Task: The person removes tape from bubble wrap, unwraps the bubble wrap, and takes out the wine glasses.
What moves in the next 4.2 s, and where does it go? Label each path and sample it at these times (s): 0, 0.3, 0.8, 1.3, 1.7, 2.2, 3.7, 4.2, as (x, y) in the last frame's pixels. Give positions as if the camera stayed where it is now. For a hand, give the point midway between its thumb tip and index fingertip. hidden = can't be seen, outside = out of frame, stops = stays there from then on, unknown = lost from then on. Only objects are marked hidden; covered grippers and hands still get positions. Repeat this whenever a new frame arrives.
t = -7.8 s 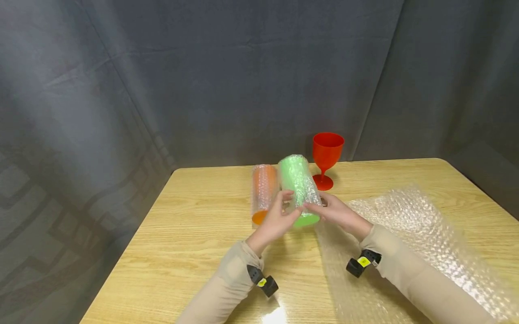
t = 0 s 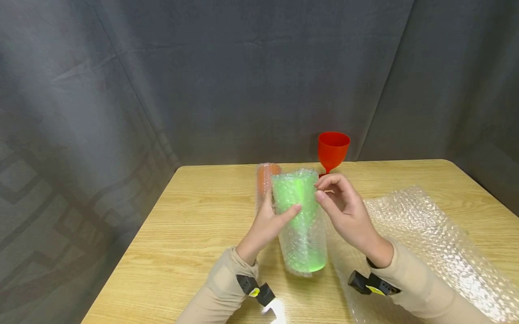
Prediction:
bubble wrap around green glass: (300, 222) (301, 224) (300, 224) (301, 223) (305, 222) (312, 219) (322, 216) (327, 216)
left hand: (289, 190) (291, 192) (295, 193) (292, 190) (292, 189) (292, 191) (294, 192) (304, 198)
right hand: (321, 193) (312, 189) (313, 194) (313, 195) (318, 187) (323, 183) (331, 186) (338, 187)

